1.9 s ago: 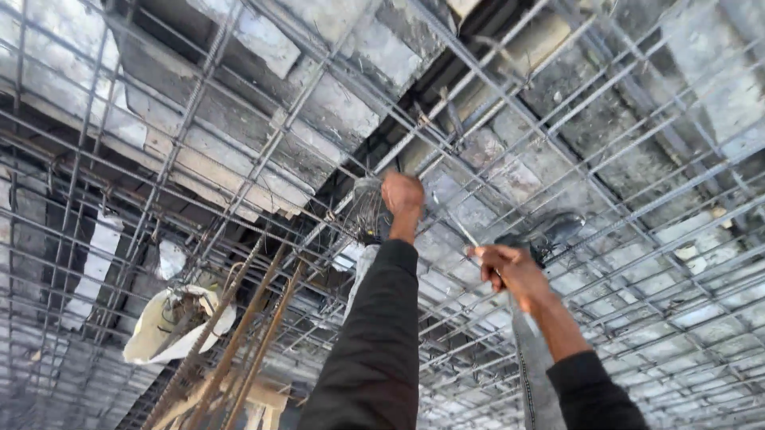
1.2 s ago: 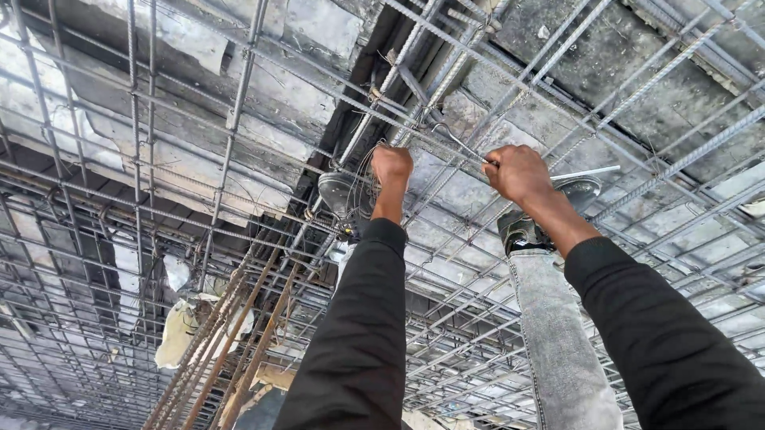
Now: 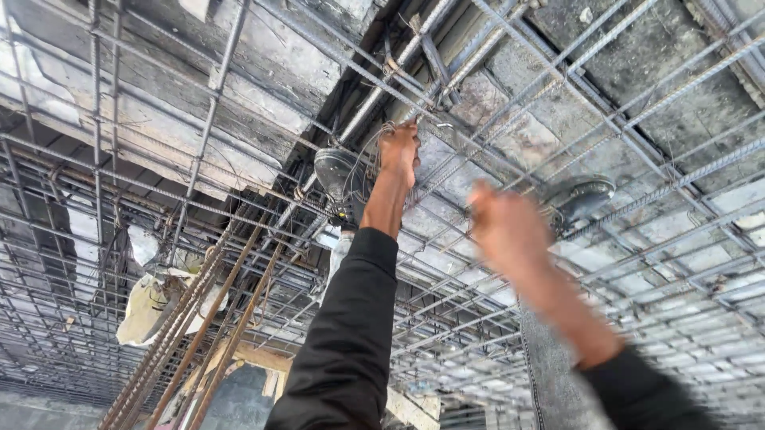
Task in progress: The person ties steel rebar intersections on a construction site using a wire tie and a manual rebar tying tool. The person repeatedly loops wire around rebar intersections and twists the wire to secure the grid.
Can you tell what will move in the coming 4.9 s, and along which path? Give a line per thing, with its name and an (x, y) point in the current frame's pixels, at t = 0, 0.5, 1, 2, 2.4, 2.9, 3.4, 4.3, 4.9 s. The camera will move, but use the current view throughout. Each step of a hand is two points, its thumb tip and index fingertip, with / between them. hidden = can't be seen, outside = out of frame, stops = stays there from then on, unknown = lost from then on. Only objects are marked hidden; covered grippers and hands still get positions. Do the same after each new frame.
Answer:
metal rebar tying hook: (473, 182) (460, 185) (422, 197) (437, 214) (507, 156) (529, 156) (561, 121) (510, 134) (496, 187)
bundle of thin tie wires: (382, 153) (402, 137) (414, 137) (433, 164) (463, 153) (451, 168) (430, 295) (407, 270) (411, 265)
left hand: (410, 129)/(420, 124) (424, 116)/(437, 140) (441, 127)/(440, 133) (438, 129)/(451, 138) (463, 122)/(473, 130) (451, 147)/(469, 140) (451, 285)/(473, 292) (426, 251)/(446, 255) (427, 249)/(453, 251)
right hand: (478, 216)/(473, 210) (461, 209)/(461, 188) (413, 248)/(425, 212) (435, 250)/(442, 217) (529, 169)/(511, 164) (582, 193)/(586, 195) (617, 142)/(615, 142) (552, 147)/(541, 167) (517, 248)/(533, 253)

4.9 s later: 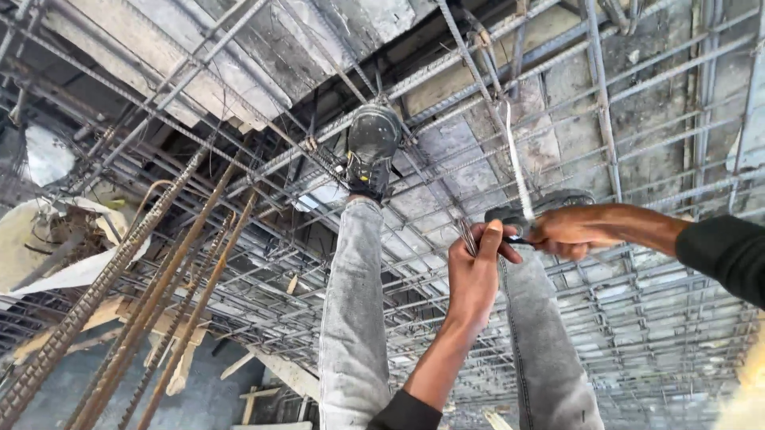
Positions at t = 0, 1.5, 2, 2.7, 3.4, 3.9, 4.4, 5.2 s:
metal rebar tying hook: (520, 179) (514, 172) (533, 148) (553, 137) (491, 212) (528, 208) (603, 186) (618, 190)
bundle of thin tie wires: (467, 236) (479, 233) (479, 233) (486, 208) (508, 255) (505, 261) (524, 250) (506, 229)
left hand: (496, 223)/(513, 230) (516, 221)/(529, 235) (508, 225)/(524, 235) (481, 205)/(508, 222) (516, 236)/(506, 282) (516, 230)/(512, 273) (528, 234)/(525, 279) (526, 232)/(527, 258)
right hand: (525, 238)/(544, 245) (523, 202)/(513, 216) (552, 176)/(564, 177) (558, 202)/(543, 205) (525, 254)/(522, 236) (559, 272)/(533, 255) (586, 257)/(562, 230) (589, 243)/(574, 237)

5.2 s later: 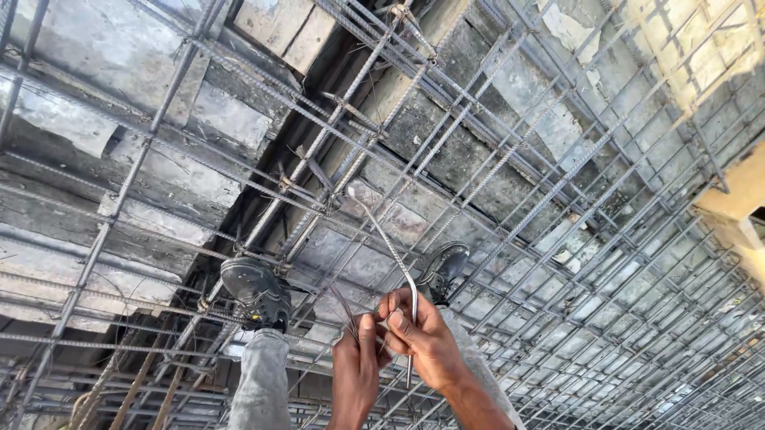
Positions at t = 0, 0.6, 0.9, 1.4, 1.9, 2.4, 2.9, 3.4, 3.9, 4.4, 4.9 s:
metal rebar tying hook: (400, 263) (399, 260) (386, 248) (424, 235) (432, 236) (506, 238) (432, 214) (447, 184) (414, 176) (462, 185) (447, 161)
bundle of thin tie wires: (353, 322) (361, 330) (363, 336) (377, 338) (376, 327) (395, 355) (358, 333) (363, 309) (294, 208) (324, 176) (314, 183)
left hand: (367, 319)/(385, 338) (390, 328)/(396, 324) (390, 328)/(395, 308) (397, 330)/(402, 348) (399, 335)/(407, 333) (412, 349)/(427, 376) (374, 334)/(388, 354) (373, 341)/(373, 344) (309, 204)/(317, 200) (340, 170)/(346, 173) (328, 161)/(335, 162)
right hand: (392, 315)/(390, 311) (390, 301)/(378, 282) (388, 302)/(377, 302) (420, 276)/(405, 280) (443, 249)/(421, 261) (521, 244)/(501, 252) (451, 261)/(445, 276) (439, 212)/(427, 225) (459, 204)/(446, 194) (475, 190)/(476, 190) (445, 159)/(448, 163)

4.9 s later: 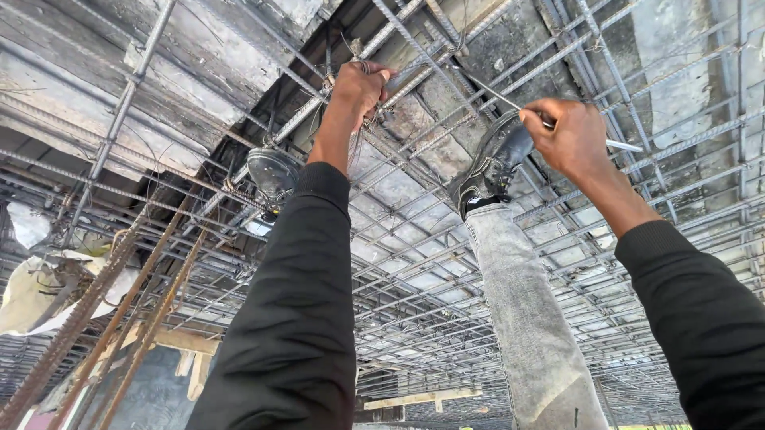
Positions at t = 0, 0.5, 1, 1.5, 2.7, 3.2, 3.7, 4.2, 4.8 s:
metal rebar tying hook: (526, 112) (522, 100) (527, 105) (539, 111) (464, 164) (429, 160) (461, 158) stops
bundle of thin tie wires: (365, 96) (364, 96) (365, 96) (364, 94) (395, 71) (427, 90) (391, 144) (365, 91) (375, 129)
left hand: (387, 73)/(395, 76) (385, 73)/(394, 71) (386, 70)/(397, 70) (386, 64)/(395, 64) (401, 59)/(405, 76) (449, 100)/(454, 105) (398, 146)/(425, 151) (336, 77)/(393, 68) (285, 98)/(329, 103)
right hand: (525, 111)/(526, 114) (526, 106)/(530, 102) (527, 108)/(529, 106) (535, 108)/(538, 104) (485, 188)/(464, 196) (428, 212)/(430, 193) (476, 210)/(466, 194) (472, 210)/(464, 193) (479, 211)/(466, 196)

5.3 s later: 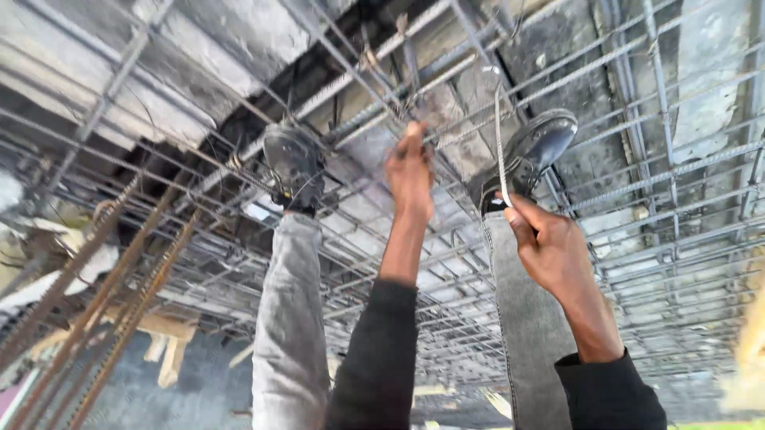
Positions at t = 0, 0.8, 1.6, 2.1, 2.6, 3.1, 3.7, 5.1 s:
metal rebar tying hook: (500, 155) (497, 161) (591, 96) (540, 145) (613, 57) (549, 138) (547, 101) (598, 82)
bundle of thin tie wires: (415, 137) (485, 104) (504, 118) (478, 145) (414, 284) (418, 259) (400, 249) (372, 236)
left hand: (416, 126)/(428, 128) (495, 62)/(516, 73) (505, 90)/(530, 88) (477, 111)/(498, 142) (434, 285)/(435, 320) (441, 249)/(433, 282) (419, 238)/(421, 282) (391, 237)/(400, 263)
right hand: (509, 209)/(505, 191) (512, 219)/(504, 190) (661, 138)/(653, 122) (560, 174)/(585, 185) (707, 77)/(703, 91) (592, 187)/(630, 199) (554, 125)/(554, 141) (652, 103)/(645, 140)

